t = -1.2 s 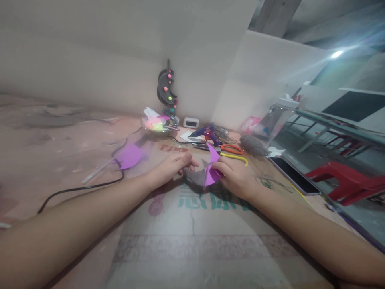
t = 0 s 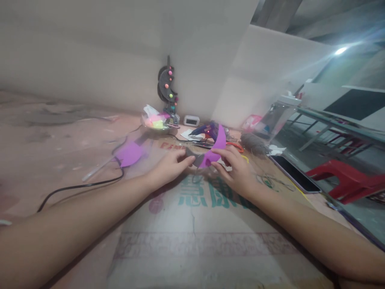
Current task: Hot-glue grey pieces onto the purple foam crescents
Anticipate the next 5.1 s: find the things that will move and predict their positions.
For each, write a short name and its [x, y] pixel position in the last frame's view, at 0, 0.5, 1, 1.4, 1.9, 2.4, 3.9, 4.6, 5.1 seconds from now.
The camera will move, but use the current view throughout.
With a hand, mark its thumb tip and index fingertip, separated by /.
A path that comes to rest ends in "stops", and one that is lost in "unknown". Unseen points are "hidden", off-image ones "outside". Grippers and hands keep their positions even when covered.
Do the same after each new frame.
purple foam crescent with grey end: [214, 154] [211, 168] [208, 153] [203, 145] [208, 152] [208, 152] [204, 147] stops
blue hot glue gun: [206, 130] [206, 130] [206, 130] [206, 130] [206, 130] [202, 129] [223, 165] stops
left hand: [195, 157]/[189, 166] [200, 167]/[192, 174] [193, 155]/[186, 165] [188, 150]/[184, 159] [192, 154]/[184, 164] [192, 154]/[184, 165] [189, 150]/[182, 161] stops
right hand: [213, 163]/[211, 153] [207, 167]/[203, 163] [226, 157]/[227, 165] [226, 169]/[228, 172] [227, 149]/[225, 146] [202, 138]/[203, 134] [217, 171]/[222, 172] stops

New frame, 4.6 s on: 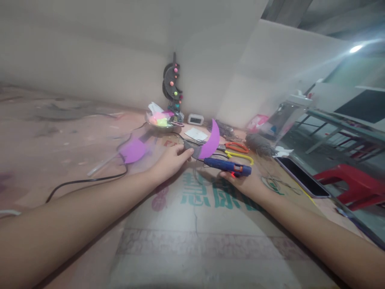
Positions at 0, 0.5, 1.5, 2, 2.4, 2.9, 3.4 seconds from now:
blue hot glue gun: [227, 166] [228, 166] [229, 165] [230, 164] [231, 163] stops
right hand: [219, 171]/[225, 173] [221, 170]/[226, 172] [221, 169]/[226, 172] [222, 168]/[225, 169] [223, 167]/[223, 167] [223, 165]/[224, 164] [224, 165]/[226, 165]

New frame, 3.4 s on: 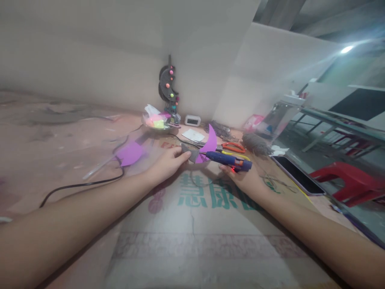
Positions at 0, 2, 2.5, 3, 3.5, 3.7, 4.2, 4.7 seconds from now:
purple foam crescent with grey end: [208, 148] [207, 143] [211, 150] [210, 150] [203, 137] [205, 138] [208, 155] [214, 163]
blue hot glue gun: [228, 161] [234, 158] [223, 118] [202, 125] [199, 127] stops
left hand: [191, 153]/[183, 163] [189, 149]/[184, 160] [194, 154]/[187, 164] [192, 152]/[186, 163] [188, 146]/[184, 157] [189, 147]/[185, 159] [194, 156]/[188, 165] [195, 160]/[188, 169]
right hand: [220, 165]/[223, 165] [227, 164]/[228, 169] [218, 123]/[220, 123] [205, 131]/[209, 128] [203, 159]/[199, 159] [192, 168]/[191, 170] [208, 155]/[209, 161] [225, 162]/[224, 164]

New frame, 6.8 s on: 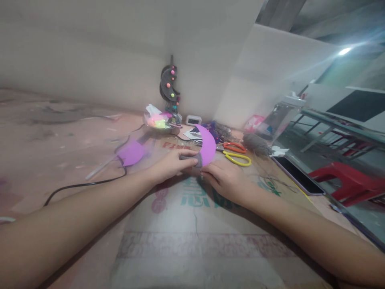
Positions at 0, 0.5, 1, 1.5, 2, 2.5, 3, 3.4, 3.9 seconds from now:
purple foam crescent with grey end: [208, 150] [214, 160] [220, 175] [229, 189] [225, 168] [215, 149] [214, 145] stops
left hand: [199, 161]/[200, 155] [202, 173]/[206, 173] [203, 182]/[207, 182] [205, 194]/[208, 192] [206, 180]/[209, 179] [203, 164]/[204, 163] [203, 161]/[200, 167] stops
right hand: [205, 174]/[204, 176] [212, 168]/[212, 169] [225, 152]/[222, 153] [224, 146]/[224, 148] [218, 151]/[215, 142] [212, 156]/[213, 164] [209, 161]/[210, 166] [206, 164]/[209, 168] [206, 162]/[209, 168]

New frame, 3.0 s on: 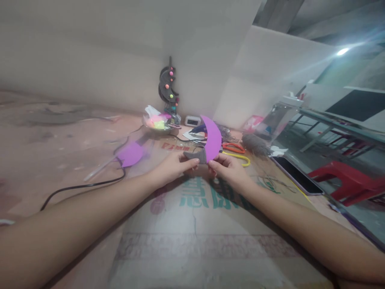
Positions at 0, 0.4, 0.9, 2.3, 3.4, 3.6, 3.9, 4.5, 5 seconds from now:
purple foam crescent with grey end: [213, 145] [214, 146] [214, 146] [214, 146] [214, 152] [211, 153] [209, 155] [211, 150] [214, 150]
left hand: [201, 162]/[198, 168] [201, 163]/[198, 169] [201, 162]/[198, 168] [201, 165]/[199, 168] [197, 156]/[198, 151] [199, 161]/[202, 156] [197, 161]/[196, 165] [200, 164]/[196, 167] [200, 164]/[194, 159]
right hand: [208, 162]/[209, 167] [205, 165]/[208, 169] [205, 163]/[208, 169] [213, 155]/[215, 164] [204, 167]/[206, 171] [203, 169]/[206, 173] [201, 170]/[203, 173] [208, 159]/[207, 167] [206, 164]/[205, 167]

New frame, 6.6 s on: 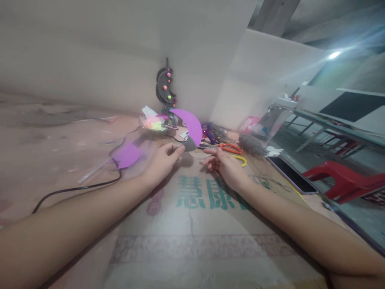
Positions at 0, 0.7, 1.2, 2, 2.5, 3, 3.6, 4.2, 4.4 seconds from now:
purple foam crescent with grey end: [195, 131] [198, 134] [198, 134] [210, 144] [212, 143] [212, 149] [205, 155] [213, 146] [214, 150]
left hand: [185, 147]/[183, 155] [187, 149]/[185, 157] [188, 150]/[186, 157] [194, 159]/[191, 165] [195, 161]/[192, 166] [196, 161]/[194, 160] [194, 162]/[193, 168] [192, 155]/[187, 169] [194, 158]/[191, 173]
right hand: [217, 148]/[204, 152] [205, 158]/[204, 161] [206, 158]/[208, 169] [205, 160]/[205, 166] [209, 156]/[207, 161] [203, 163]/[203, 164] [199, 171]/[200, 173] [208, 159]/[205, 158] [209, 160]/[206, 157]

